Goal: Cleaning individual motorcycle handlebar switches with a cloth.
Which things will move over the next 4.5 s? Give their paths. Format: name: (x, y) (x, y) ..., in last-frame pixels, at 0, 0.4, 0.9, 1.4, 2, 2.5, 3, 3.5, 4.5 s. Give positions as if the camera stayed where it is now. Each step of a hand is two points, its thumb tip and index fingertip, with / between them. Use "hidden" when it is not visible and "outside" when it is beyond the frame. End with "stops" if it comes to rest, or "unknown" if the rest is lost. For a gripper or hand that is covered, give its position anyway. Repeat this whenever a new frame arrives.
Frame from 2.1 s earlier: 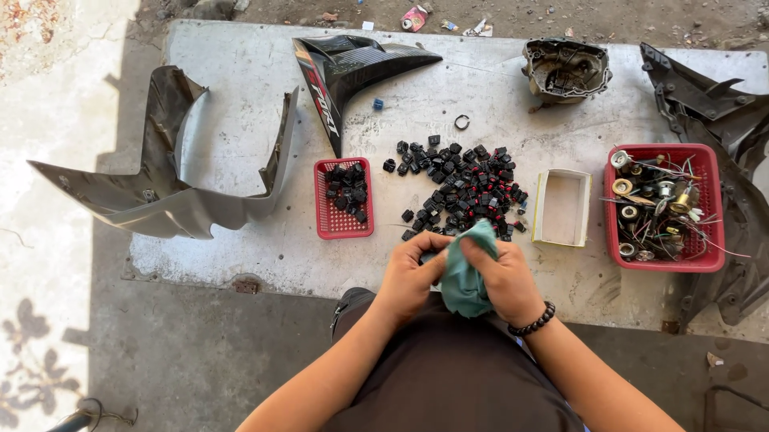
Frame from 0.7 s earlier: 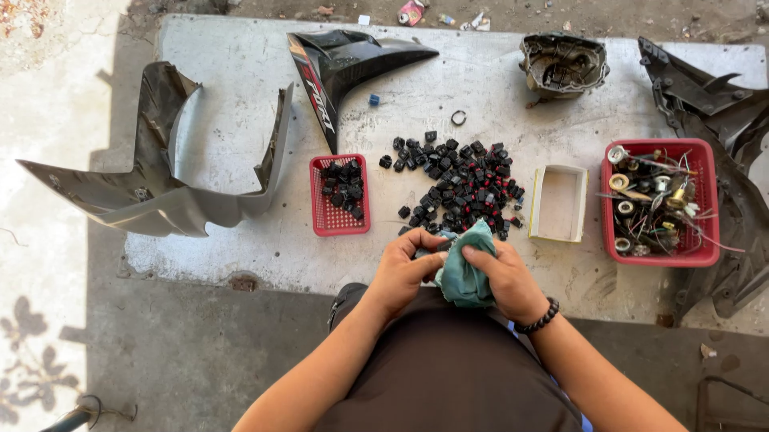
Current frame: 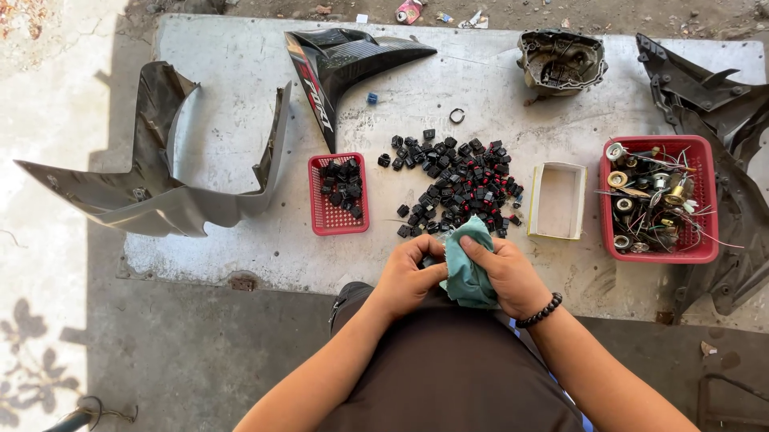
teal cleaning cloth: (467, 266) (457, 267) (464, 269) (469, 272) (429, 262) (401, 244) (396, 246) (436, 258) (497, 277)
black handlebar switch: (430, 260) (426, 261) (430, 263) (434, 257) (409, 222) (372, 207) hidden hidden (479, 250)
left hand: (452, 265)/(448, 256) (443, 265)/(446, 257) (451, 269)/(448, 263) (454, 261)/(454, 250) (407, 227)/(403, 229) (370, 207)/(367, 212) (370, 209)/(371, 217) (413, 216)/(426, 221) (472, 246)/(474, 240)
right hand: (468, 238)/(466, 256) (449, 257)/(447, 258) (465, 249)/(455, 265) (473, 235)/(470, 266) (431, 223)/(432, 242) (402, 219)/(404, 232) (397, 220)/(399, 234) (435, 229)/(434, 235) (504, 252)/(498, 248)

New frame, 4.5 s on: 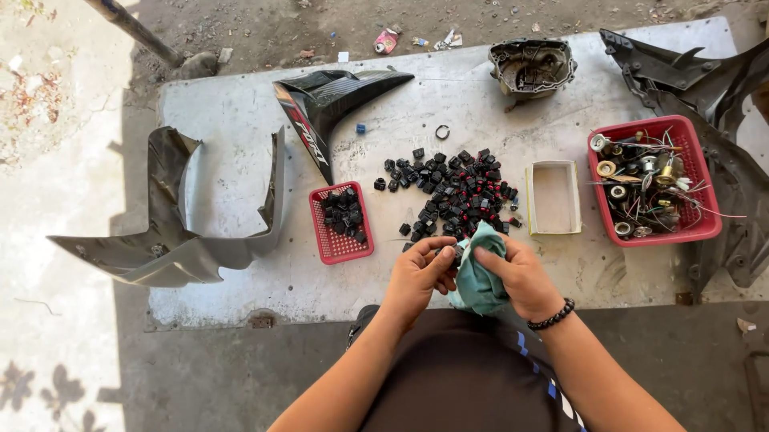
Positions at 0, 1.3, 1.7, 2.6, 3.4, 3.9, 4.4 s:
black handlebar switch: (458, 251) (441, 252) (446, 258) (450, 243) (449, 266) (449, 249) (451, 255)
left hand: (449, 248)/(453, 242) (432, 241)/(447, 248) (441, 243)/(450, 259) (447, 246)/(451, 234) (458, 268)/(461, 260) (440, 249)/(443, 237) (447, 258)/(452, 239)
right hand: (481, 248)/(476, 246) (471, 245)/(469, 244) (464, 242)/(461, 245) (478, 230)/(476, 227) (466, 268)/(476, 273) (479, 244)/(481, 248) (475, 246)/(476, 243)

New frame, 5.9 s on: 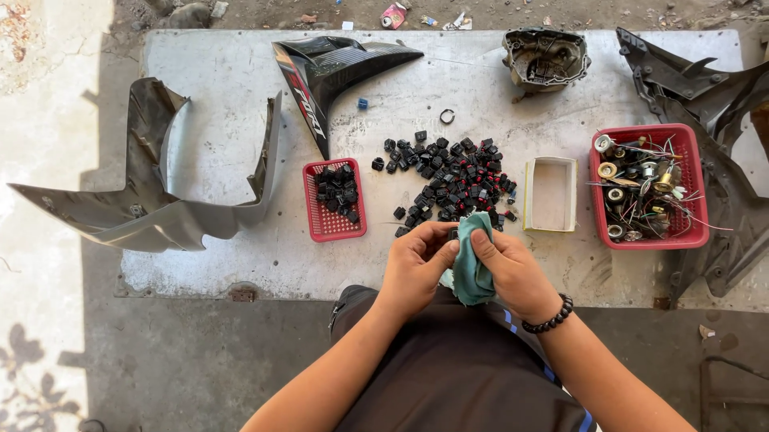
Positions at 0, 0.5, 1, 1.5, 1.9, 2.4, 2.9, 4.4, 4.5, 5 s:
teal cleaning cloth: (472, 262) (472, 260) (486, 253) (487, 252) (468, 257) (465, 252) (465, 248) (439, 252) (436, 251) (456, 254)
black handlebar switch: (453, 234) (454, 233) (456, 231) (460, 232) (444, 226) (434, 236) (431, 230) hidden hidden (425, 234)
left hand: (459, 243)/(462, 229) (449, 236)/(453, 222) (449, 233)/(455, 213) (453, 235)/(455, 220) (445, 232)/(445, 220) (420, 217)/(429, 229) (410, 214)/(442, 228) (413, 217)/(433, 233) (411, 217)/(430, 231) (410, 212)/(434, 234)
right hand: (479, 224)/(467, 259) (469, 229)/(470, 241) (497, 211)/(476, 217) (498, 208)/(481, 223) (457, 230)/(461, 237) (462, 216)/(444, 210) (464, 220)/(449, 219) (440, 257)/(432, 235) (429, 248)/(423, 225) (437, 239)/(430, 216)

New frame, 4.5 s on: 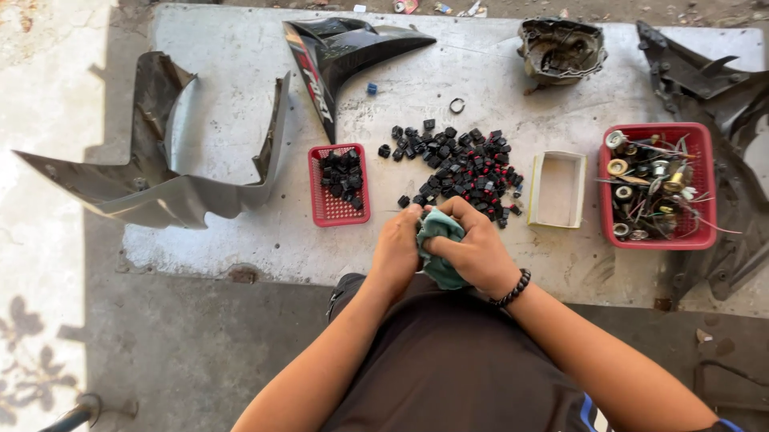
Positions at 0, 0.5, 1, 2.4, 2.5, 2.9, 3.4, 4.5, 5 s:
teal cleaning cloth: (439, 245) (459, 248) (471, 244) (457, 247) (450, 247) (461, 251) (465, 241) (467, 248) (461, 251)
black handlebar switch: hidden (428, 227) (441, 229) (432, 226) (426, 231) (433, 224) (441, 216) (446, 225) (438, 224)
left hand: (415, 209)/(433, 224) (414, 204)/(437, 227) (423, 210)/(451, 233) (423, 203)/(440, 230) (419, 209)/(433, 235) (435, 223)/(442, 249) (440, 223)/(440, 204) (442, 226)/(446, 212) (432, 223)/(436, 212)
right hand: (432, 241)/(427, 218) (441, 232)/(435, 209) (459, 205)/(453, 207) (443, 229)/(441, 220) (435, 232)/(433, 219) (441, 231)/(446, 234) (457, 225)/(457, 213) (454, 236)/(453, 211) (449, 245)/(451, 212)

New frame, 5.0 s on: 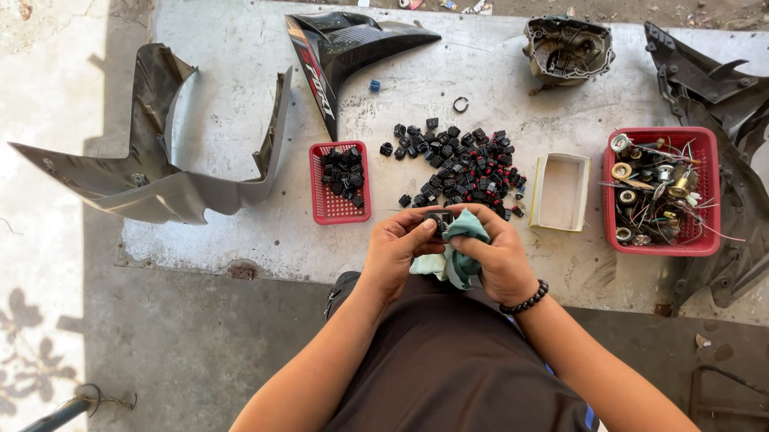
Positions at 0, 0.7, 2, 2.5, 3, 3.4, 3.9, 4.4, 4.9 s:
teal cleaning cloth: (461, 250) (456, 245) (448, 249) (437, 268) (423, 256) (419, 252) (426, 252) (450, 231) (486, 244)
black handlebar switch: (439, 222) (434, 215) hidden (413, 238) (358, 218) (352, 200) (352, 200) (352, 200) hidden
black handlebar switch: (405, 200) (405, 200) (405, 200) (405, 200) (405, 200) (403, 203) (401, 207) (426, 188) (480, 223)
left hand: (432, 221)/(437, 209) (428, 220)/(432, 210) (439, 226)/(445, 216) (406, 231)/(410, 226) (354, 209)/(355, 207) (398, 203)/(390, 197) (406, 220)/(399, 213) (437, 203)/(429, 193) (482, 238)/(484, 217)
right hand: (449, 243)/(452, 210) (470, 215)/(449, 199) (458, 218)/(439, 229) (441, 235)/(432, 235) (424, 228)/(417, 230) (431, 224)/(424, 225) (437, 220)/(432, 221) (468, 205)/(459, 202) (502, 231)/(493, 228)

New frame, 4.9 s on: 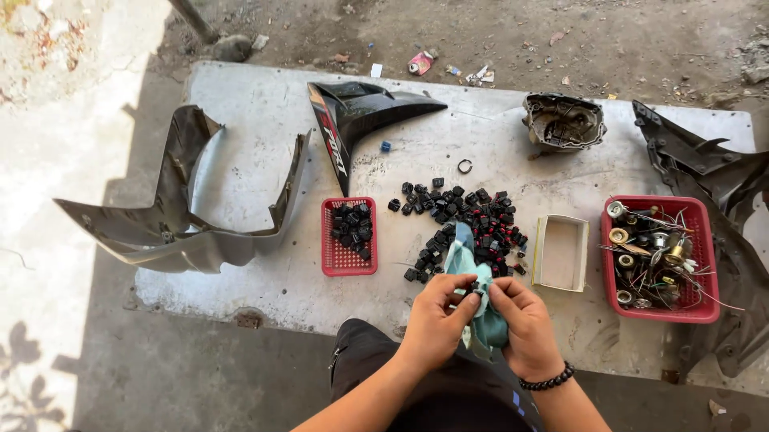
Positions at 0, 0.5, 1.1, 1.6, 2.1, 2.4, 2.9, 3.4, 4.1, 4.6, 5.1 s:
teal cleaning cloth: (481, 306) (491, 323) (495, 316) (481, 323) (470, 331) (479, 324) (493, 340) stops
black handlebar switch: (471, 288) (479, 312) (477, 305) (476, 292) (469, 297) (470, 298) (481, 326) (485, 325) (482, 304) (487, 311) (488, 317)
left hand: (475, 301)/(477, 280) (472, 303)/(475, 291) (462, 287)/(476, 286) (457, 282)/(474, 291) (454, 283)/(470, 298) (472, 301)/(472, 295) (491, 328)/(488, 319) (493, 339)/(486, 317) (489, 313)/(483, 289) (477, 318)/(492, 293) (480, 321)/(489, 303)
right hand: (495, 293)/(487, 290) (510, 285)/(501, 293) (510, 280)/(503, 289) (473, 312)/(480, 281) (466, 315)/(466, 281) (492, 296)/(480, 279) (484, 318)/(468, 291) (496, 315)/(476, 297) (500, 305)/(480, 299) (502, 302)/(488, 316) (498, 309)/(478, 312)

